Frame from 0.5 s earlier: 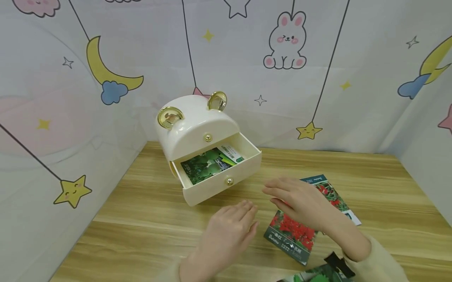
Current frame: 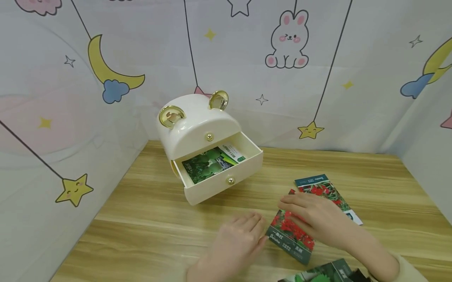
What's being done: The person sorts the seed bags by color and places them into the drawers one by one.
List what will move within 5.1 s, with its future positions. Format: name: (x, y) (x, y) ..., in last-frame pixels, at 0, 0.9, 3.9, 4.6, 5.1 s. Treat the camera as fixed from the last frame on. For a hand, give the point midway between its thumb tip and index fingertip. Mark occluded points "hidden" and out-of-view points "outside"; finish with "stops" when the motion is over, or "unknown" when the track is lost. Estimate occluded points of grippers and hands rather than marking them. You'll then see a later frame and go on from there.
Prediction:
left hand: (263, 227) (280, 257) unknown
right hand: (281, 212) (297, 252) unknown

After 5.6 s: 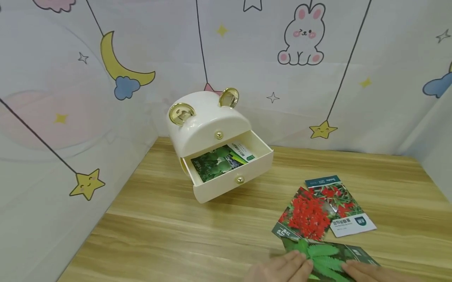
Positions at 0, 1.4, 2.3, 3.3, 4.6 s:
green leaf seed packet: (328, 261) (282, 194) (245, 173) (232, 165) (226, 158)
left hand: (308, 276) (264, 214) (228, 192) (216, 180) (207, 167)
right hand: outside (305, 203) (266, 175) (252, 166) (240, 154)

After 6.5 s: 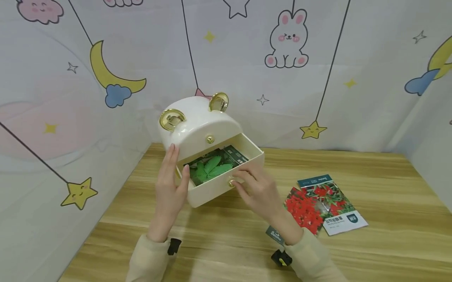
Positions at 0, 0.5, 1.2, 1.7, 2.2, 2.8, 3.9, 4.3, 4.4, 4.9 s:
cream rectangular drawer with gold knob: (225, 175) (224, 175) (224, 175) (224, 174) (222, 172) (219, 168) (214, 163) (213, 162) stops
left hand: (180, 157) (171, 150) unknown
right hand: (228, 178) (226, 181) (225, 183) (225, 181) (223, 179) (219, 174) (213, 166) (212, 164) stops

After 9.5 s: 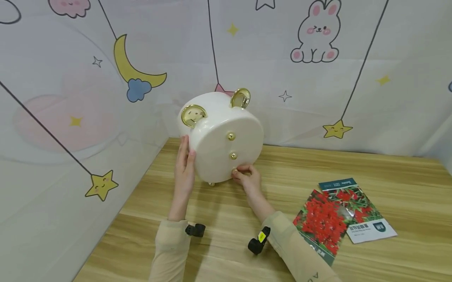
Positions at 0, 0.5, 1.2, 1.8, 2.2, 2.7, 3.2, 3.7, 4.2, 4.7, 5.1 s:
cream curved drawer with gold knob: (229, 172) (230, 171) (232, 172) (234, 174) (236, 176) (237, 179) (239, 182) (241, 184) stops
right hand: (231, 170) (232, 172) (233, 174) (236, 179) (239, 182) (241, 187) (244, 194) (246, 196) (249, 198) stops

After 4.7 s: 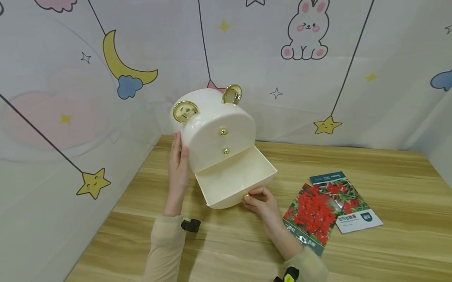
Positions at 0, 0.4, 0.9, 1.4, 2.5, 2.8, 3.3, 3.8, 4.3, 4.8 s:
left hand: (180, 140) (181, 143) (189, 157) (215, 173) (286, 235) (295, 250) (306, 251) (312, 244) (317, 246) (316, 246)
right hand: (243, 194) (244, 194) (248, 198) (260, 209) (297, 226) (307, 224) (319, 221) (322, 216) stops

